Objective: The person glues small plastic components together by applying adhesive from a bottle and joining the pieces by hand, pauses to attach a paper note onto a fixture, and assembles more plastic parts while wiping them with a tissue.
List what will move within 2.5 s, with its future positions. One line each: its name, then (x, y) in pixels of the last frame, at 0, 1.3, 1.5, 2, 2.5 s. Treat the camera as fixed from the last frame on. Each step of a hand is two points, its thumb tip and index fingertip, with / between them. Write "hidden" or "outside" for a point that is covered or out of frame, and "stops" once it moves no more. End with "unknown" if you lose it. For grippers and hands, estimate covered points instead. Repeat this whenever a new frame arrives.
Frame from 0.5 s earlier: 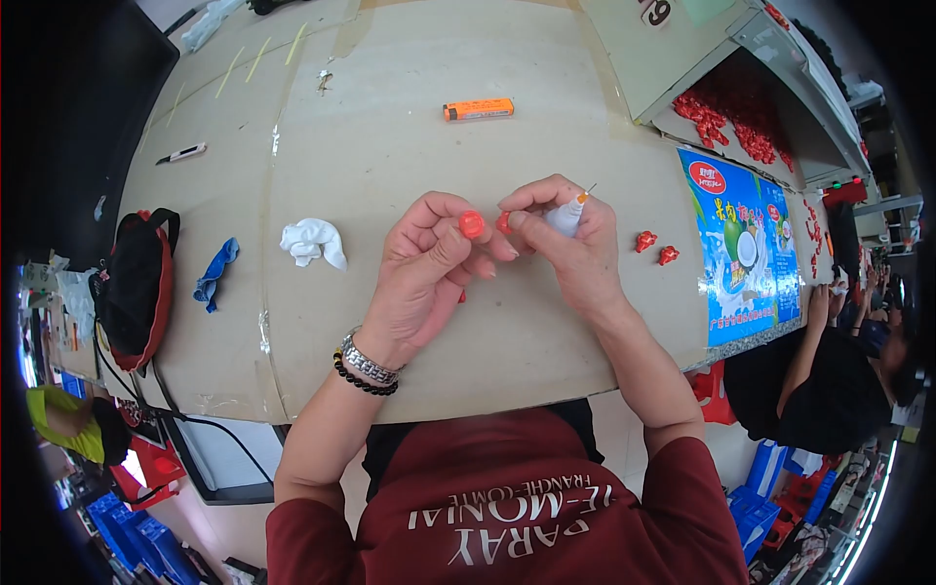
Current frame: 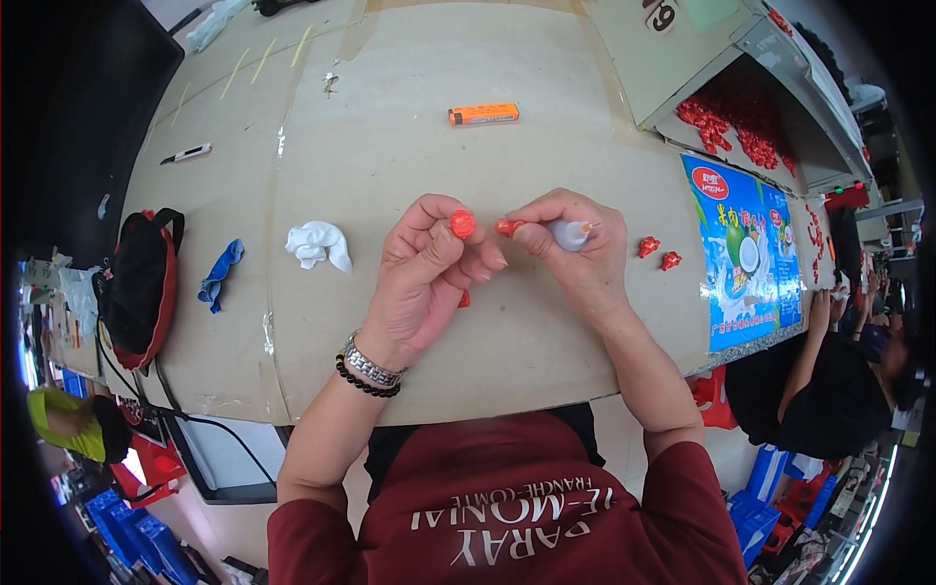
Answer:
round red plastic piece: (462, 224) (493, 238) (492, 241) (491, 251) (492, 253)
small red plastic piece: (509, 227) (508, 238) (507, 242) (503, 254) (504, 255)
white glue bottle with needle tip: (569, 234) (567, 255) (564, 258) (552, 275) (552, 277)
left hand: (450, 231)/(462, 216) (483, 244)/(483, 239) (485, 245)/(484, 242) (484, 254)/(483, 257) (485, 258)/(484, 262)
right hand: (519, 227)/(515, 218) (517, 245)/(527, 244) (514, 249)/(525, 248) (506, 259)/(523, 261) (504, 263)/(518, 261)

